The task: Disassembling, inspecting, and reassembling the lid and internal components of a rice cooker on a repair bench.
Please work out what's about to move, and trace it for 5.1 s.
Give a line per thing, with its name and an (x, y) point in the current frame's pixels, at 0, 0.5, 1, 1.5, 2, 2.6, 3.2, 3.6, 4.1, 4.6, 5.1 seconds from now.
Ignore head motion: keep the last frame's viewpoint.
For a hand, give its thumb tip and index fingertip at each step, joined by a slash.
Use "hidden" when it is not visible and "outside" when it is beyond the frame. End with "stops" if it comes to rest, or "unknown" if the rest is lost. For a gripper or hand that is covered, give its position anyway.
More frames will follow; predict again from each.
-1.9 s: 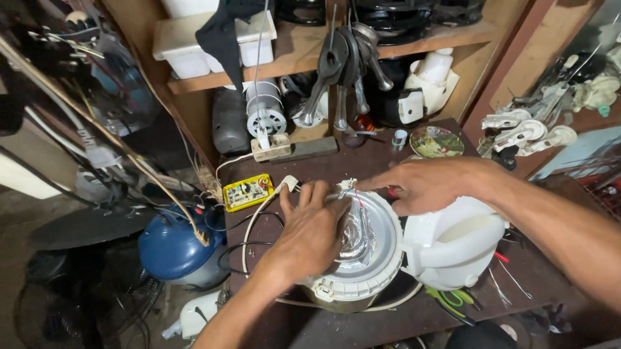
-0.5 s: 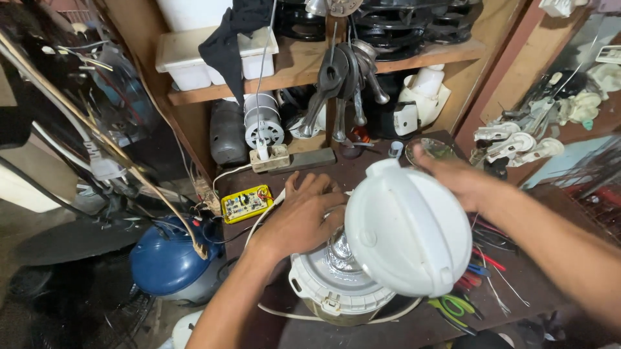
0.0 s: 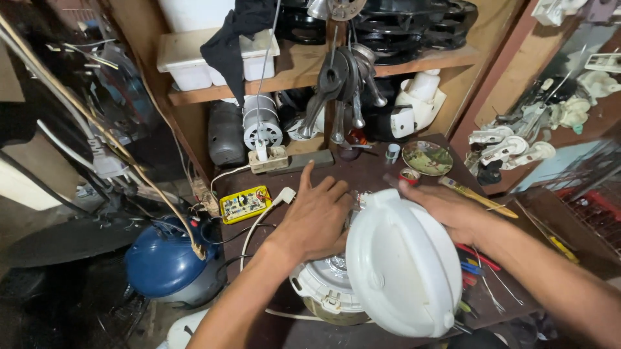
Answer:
white rice cooker lid with handle: (403, 264) (384, 262) (367, 262) (403, 178) (385, 191) (369, 207) (377, 222) (374, 227) (381, 233) (388, 219) (365, 229)
yellow floral rice cooker body: (337, 281) (327, 288) (321, 299) (346, 271) (347, 273) (347, 274) (332, 283) (332, 289) (339, 288) (337, 286) (327, 294)
left hand: (354, 226)/(347, 209) (349, 214)/(347, 209) (348, 222)/(347, 211) (345, 214)/(352, 207) (344, 220)/(349, 203) (340, 233)/(336, 224) (321, 238)/(332, 220) (328, 237)/(332, 199) (333, 232)/(336, 198) (330, 231)/(338, 211) (329, 240)/(326, 223)
right hand: (396, 182)/(396, 200) (406, 184)/(401, 194) (409, 254)/(383, 240) (412, 182)/(393, 160) (397, 184)/(361, 165) (382, 189)/(352, 177) (384, 213)/(359, 185) (383, 216)/(353, 187) (376, 233)/(358, 199) (387, 236)/(368, 191) (375, 214)/(358, 191)

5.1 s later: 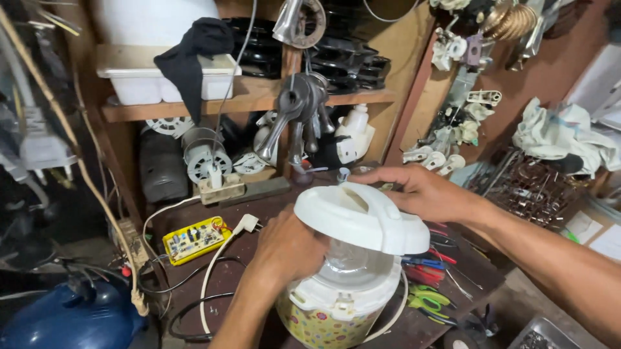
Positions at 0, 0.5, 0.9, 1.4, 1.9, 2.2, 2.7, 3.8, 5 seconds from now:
white rice cooker lid with handle: (361, 218) (357, 214) (358, 219) (356, 226) (361, 227) (361, 217) (360, 215) (356, 241) (344, 252)
yellow floral rice cooker body: (337, 296) (339, 296) (338, 297) (334, 291) (329, 293) (330, 289) (332, 290) (326, 296) (330, 313)
left hand: (333, 229)/(318, 220) (333, 224)/(321, 218) (328, 228)/(321, 216) (303, 234)/(291, 209) (301, 226)/(307, 189) (293, 222)/(304, 188) (297, 223)/(303, 191) (282, 222)/(309, 202) (314, 244)/(305, 206)
right hand: (372, 196)/(350, 179) (371, 197)/(350, 180) (369, 198)/(347, 182) (369, 210)/(346, 188) (373, 215)/(352, 190) (375, 223)/(352, 185) (377, 207)/(353, 181) (367, 220)/(349, 198) (382, 276)/(353, 215)

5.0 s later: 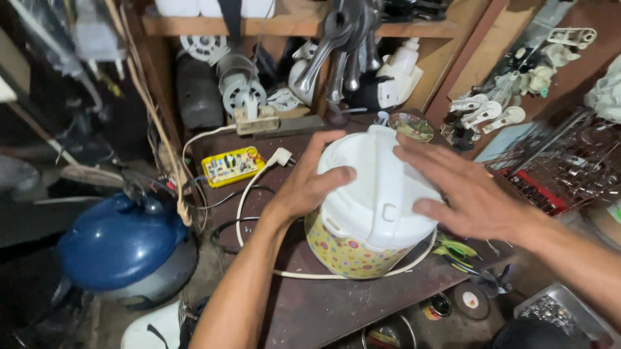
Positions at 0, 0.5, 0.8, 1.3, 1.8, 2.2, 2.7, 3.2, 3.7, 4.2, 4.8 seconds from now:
white rice cooker lid with handle: (380, 186) (387, 186) (391, 184) (393, 184) (398, 178) (392, 185) (394, 201) (389, 201) (377, 205) (384, 173) (386, 173)
yellow floral rice cooker body: (359, 240) (371, 243) (384, 242) (393, 242) (409, 235) (406, 243) (424, 259) (429, 255) (397, 263) (385, 232) (372, 231)
left hand: (351, 174)/(344, 139) (351, 170)/(349, 139) (361, 159)/(355, 137) (369, 142)/(355, 132) (376, 128)/(360, 136) (366, 136)/(345, 145) (399, 138)/(378, 163) (396, 143)/(373, 165) (401, 132)/(348, 143) (338, 139)/(335, 140) (366, 170)/(307, 167)
right hand: (418, 212)/(395, 151) (422, 255)/(423, 188) (423, 250)/(423, 186) (431, 247)/(430, 179) (469, 199)/(423, 159) (460, 190)/(431, 153) (448, 251)/(450, 155) (435, 258)/(431, 160) (432, 274)/(436, 190) (446, 180)/(441, 156) (337, 117)/(341, 135)

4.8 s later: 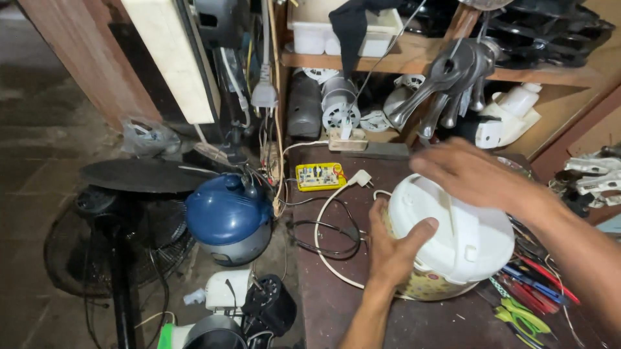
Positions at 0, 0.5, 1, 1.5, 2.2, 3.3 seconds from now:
white rice cooker lid with handle: (452, 228) (450, 229) (443, 223) (439, 220) (451, 222) (500, 145)
yellow floral rice cooker body: (425, 275) (424, 275) (426, 276) (421, 272) (437, 283) (459, 244)
left hand: (432, 222)/(379, 199) (426, 218)/(378, 197) (416, 228)/(382, 196) (416, 211)/(387, 189) (436, 213)/(393, 194) (447, 146)/(451, 112)
right hand: (417, 168)/(418, 180) (371, 174)/(402, 188) (429, 205)/(435, 183) (442, 199)/(441, 182) (455, 248)/(472, 191) (556, 159)/(539, 121)

